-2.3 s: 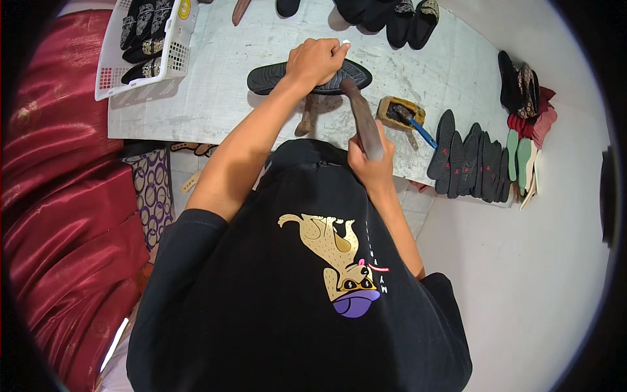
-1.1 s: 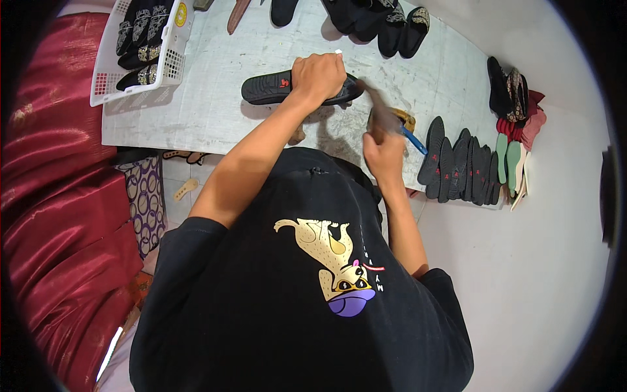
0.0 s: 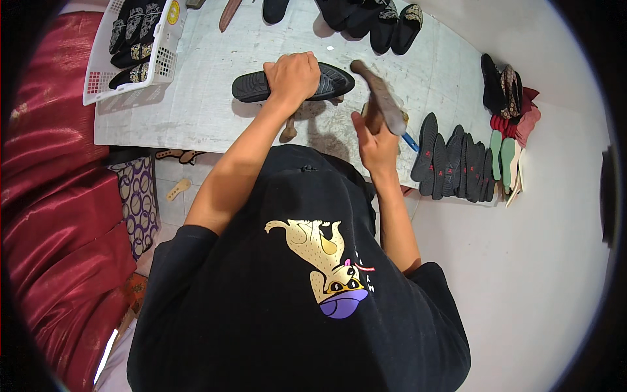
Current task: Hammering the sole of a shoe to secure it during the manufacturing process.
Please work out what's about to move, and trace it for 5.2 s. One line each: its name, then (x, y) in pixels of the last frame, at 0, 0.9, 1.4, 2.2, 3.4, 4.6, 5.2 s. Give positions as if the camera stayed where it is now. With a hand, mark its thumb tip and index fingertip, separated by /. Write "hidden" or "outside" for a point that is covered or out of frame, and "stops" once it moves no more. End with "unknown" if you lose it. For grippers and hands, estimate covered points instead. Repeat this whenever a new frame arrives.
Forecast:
black shoe with ribbed sole: (294, 82) (293, 85) (294, 86) (292, 86) (311, 81) (322, 78) (333, 82)
wooden-handled hammer: (378, 102) (359, 96) (353, 90) (350, 78) (365, 65) (374, 56) (359, 63)
left hand: (311, 55)/(304, 70) (308, 61)/(305, 74) (309, 59)/(303, 70) (300, 56)/(297, 75) (325, 51)/(316, 59) (322, 61)/(316, 65) (317, 93)/(307, 64)
right hand: (355, 114)/(367, 97) (351, 114)/(360, 104) (352, 115)/(359, 108) (336, 98)/(344, 91) (351, 94)/(367, 94) (364, 80)/(369, 86) (361, 82)/(366, 96)

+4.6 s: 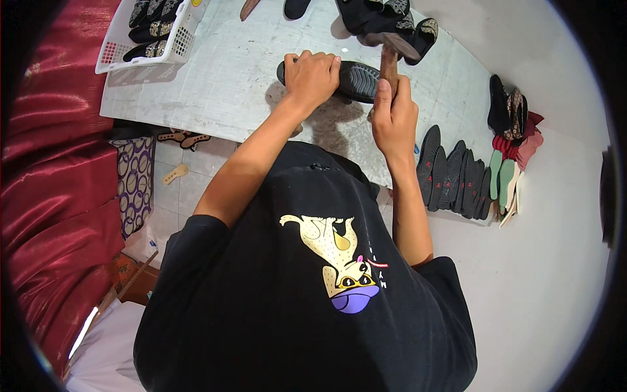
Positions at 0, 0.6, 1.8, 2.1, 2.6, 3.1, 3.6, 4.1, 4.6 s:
black shoe with ribbed sole: (335, 77) (346, 82) (361, 87) (363, 86) (363, 87) (365, 87) (362, 91) stops
wooden-handled hammer: (389, 61) (373, 66) (372, 73) (357, 83) (369, 83) (350, 109) (361, 92) (352, 105) (374, 87)
left hand: (337, 61)/(331, 65) (328, 91)/(322, 62) (341, 99)/(344, 69) (340, 98)/(344, 70) (343, 97)/(348, 68) (342, 100)/(350, 69) (341, 99)/(344, 70) (329, 102)/(338, 70) (339, 101)/(342, 70)
right hand: (376, 82)/(380, 89) (373, 84)/(376, 99) (357, 87)/(363, 102) (346, 93)/(352, 106) (350, 100)/(359, 111) (337, 120)/(342, 127) (347, 104)/(353, 120) (335, 118)/(341, 128) (351, 104)/(358, 111)

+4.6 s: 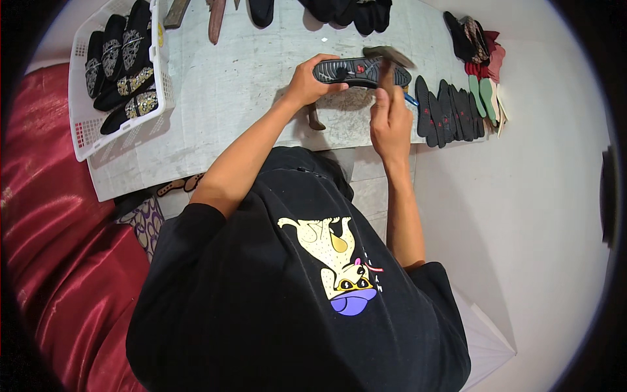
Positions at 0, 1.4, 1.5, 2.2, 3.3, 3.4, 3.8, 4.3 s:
wooden-handled hammer: (387, 71) (353, 75) (355, 74) (357, 88) (344, 98) (341, 95) (334, 84) (337, 83)
right hand: (377, 91)/(379, 94) (351, 86)/(356, 91) (351, 86)/(357, 92) (353, 101)/(358, 106) (337, 110)/(344, 117) (335, 110)/(342, 117) (332, 101)/(337, 103) (330, 98)/(336, 90)

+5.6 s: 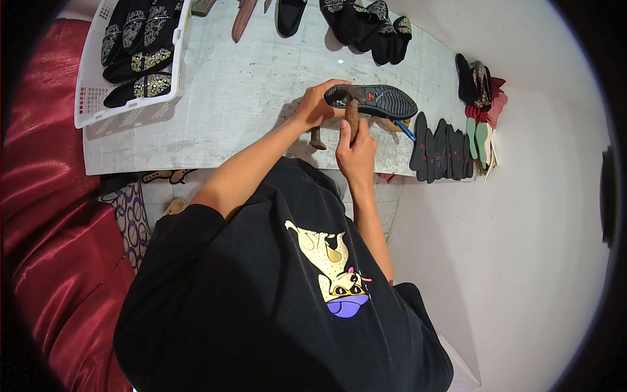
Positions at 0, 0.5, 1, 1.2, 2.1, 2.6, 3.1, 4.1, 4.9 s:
wooden-handled hammer: (352, 108) (358, 118) (362, 113) (359, 117) (357, 111) (355, 118) (357, 106) (363, 116) (364, 117)
left hand: (353, 112)/(348, 85) (349, 113)/(347, 84) (354, 115)/(347, 86) (350, 114)/(347, 86) (348, 114)/(344, 85) (340, 113)/(341, 84) (339, 110)/(336, 82) (343, 111)/(351, 80) (349, 113)/(339, 84)
right hand: (344, 120)/(349, 125) (350, 130)/(354, 141) (351, 126)/(356, 133) (349, 128)/(354, 136) (349, 121)/(352, 127) (349, 134)/(356, 138) (351, 119)/(358, 125) (359, 130)/(364, 134) (358, 130)/(364, 134)

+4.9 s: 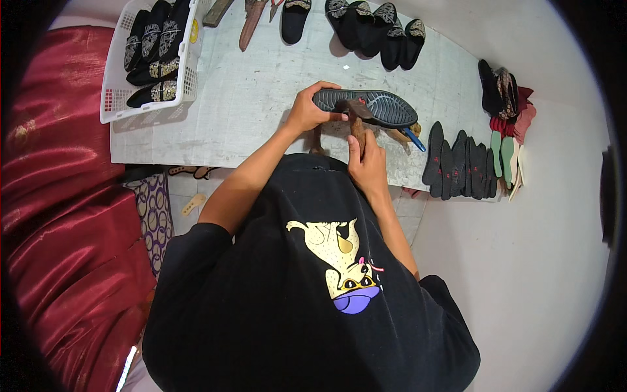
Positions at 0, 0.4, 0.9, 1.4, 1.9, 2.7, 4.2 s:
wooden-handled hammer: (357, 123) (354, 114) (351, 112) (349, 112) (344, 105) (343, 120) (341, 109)
right hand: (349, 137)/(358, 141) (346, 128)/(354, 132) (347, 128)/(354, 131) (343, 127)/(353, 131) (340, 120)/(349, 123) (339, 136)/(349, 137) (337, 125)/(346, 128)

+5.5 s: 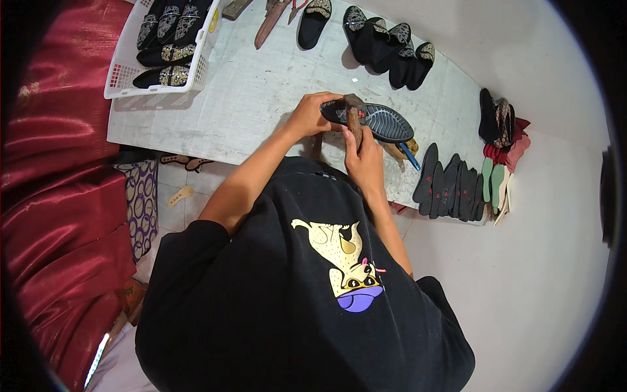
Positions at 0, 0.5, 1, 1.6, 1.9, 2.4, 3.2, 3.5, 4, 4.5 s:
wooden-handled hammer: (354, 118) (351, 128) (356, 129) (358, 119) (359, 124) (355, 129) (356, 133) (353, 126) (356, 120) (349, 118)
right hand: (345, 132)/(354, 138) (346, 142)/(354, 145) (349, 145)/(358, 149) (351, 133)/(361, 138) (351, 139)/(360, 143) (348, 145)/(358, 150) (349, 146)/(358, 150) (346, 140)/(356, 145) (346, 129)/(356, 135) (340, 130)/(351, 138)

